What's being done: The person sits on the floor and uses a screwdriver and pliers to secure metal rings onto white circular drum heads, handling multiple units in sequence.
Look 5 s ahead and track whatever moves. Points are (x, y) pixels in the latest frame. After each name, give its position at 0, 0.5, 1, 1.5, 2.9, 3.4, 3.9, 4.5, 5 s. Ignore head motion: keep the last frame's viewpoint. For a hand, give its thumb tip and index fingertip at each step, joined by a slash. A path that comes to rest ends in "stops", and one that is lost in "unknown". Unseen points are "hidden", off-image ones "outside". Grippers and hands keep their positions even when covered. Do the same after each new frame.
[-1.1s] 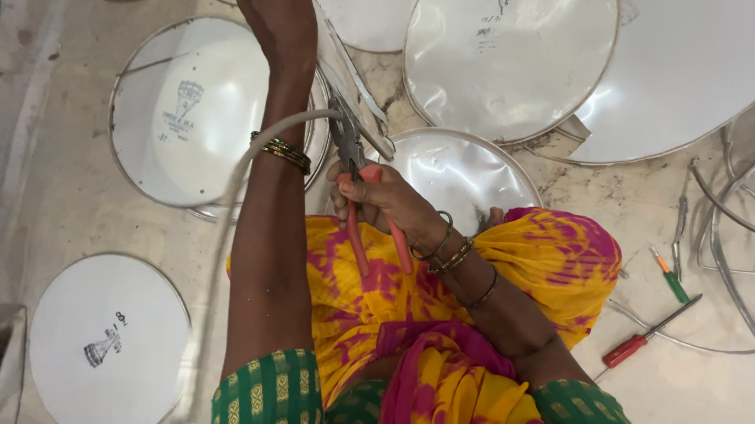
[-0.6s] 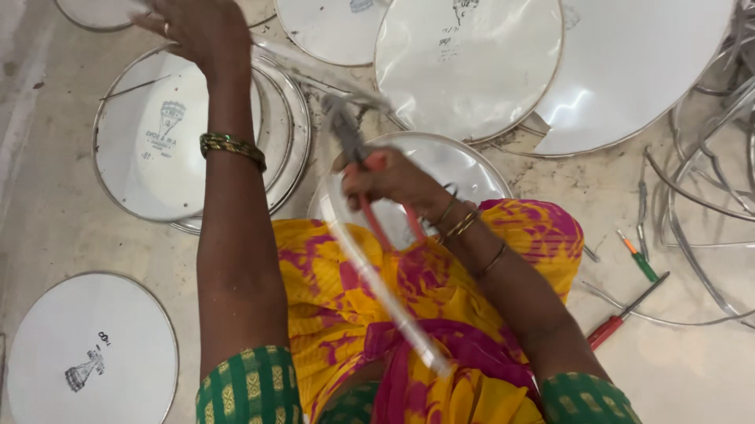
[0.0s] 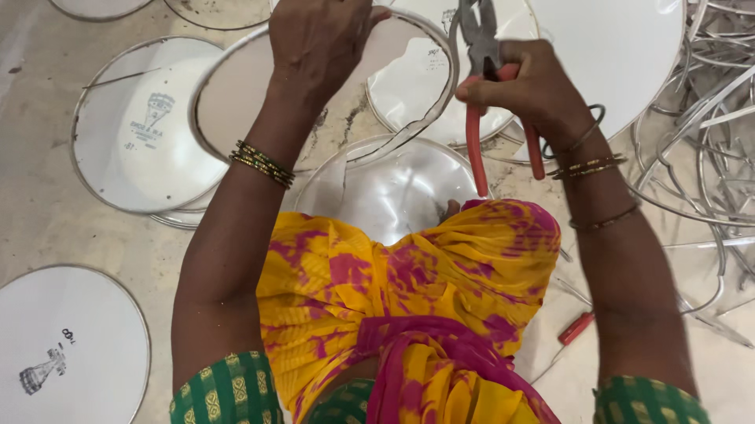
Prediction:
red-handled pliers: (490, 73) (501, 26) (437, 107) (372, 134) (677, 151) (641, 170) (668, 211) hidden hidden
torn white drum head: (336, 100) (340, 118) (325, 165) (284, 150) (178, 190) (150, 189) (170, 182) (177, 190) (231, 188)
silver metal rim strip: (454, 59) (460, 62) (511, 69) (372, 112) (499, 87) (565, 112) (653, 177) (641, 203) (641, 203)
thin dark metal ring: hidden hidden (315, 160) (301, 153) (208, 168) (193, 168) (209, 171) (241, 151) (243, 132)
left hand: (385, 17)/(356, 11) (404, 34)/(365, 40) (387, 96)/(351, 100) (390, 128)/(365, 117) (160, 132)/(148, 137) (112, 148)/(105, 136) (140, 139)/(120, 129) (240, 113)/(237, 126) (295, 208)/(300, 207)
right hand: (462, 98)/(474, 86) (530, 62)/(534, 19) (490, 110)/(471, 99) (469, 164)/(469, 136) (662, 171)/(681, 163) (636, 168)/(638, 167) (656, 206)/(652, 204) (553, 230)/(554, 219) (451, 122)/(469, 79)

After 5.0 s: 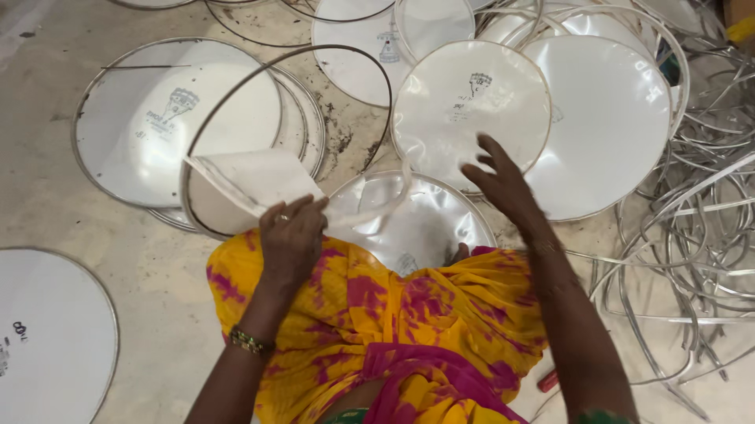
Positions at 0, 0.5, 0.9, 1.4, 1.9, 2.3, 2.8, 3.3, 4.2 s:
torn white drum head: (265, 188) (258, 236) (260, 235) (271, 216) (370, 81) (544, 60) (499, 129) stops
thin dark metal ring: (287, 141) (291, 186) (320, 189) (537, 82) (698, 162) (706, 183) (659, 249) (384, 107) outside
left hand: (316, 219)/(321, 218) (303, 286)/(307, 290) (268, 291)/(276, 275) (257, 292)/(263, 271) (243, 132)/(251, 123) (429, 62)/(418, 65) (456, 151)/(467, 157) (296, 154)/(278, 126) (312, 230)/(272, 186)
right hand: (464, 170)/(481, 138) (310, 140)/(313, 104) (369, 146)/(370, 152) (611, 41)/(595, 53) (726, 200)/(715, 199) (723, 311)/(722, 312) (745, 252)/(741, 239) (483, 179)/(499, 159) (399, 18)/outside

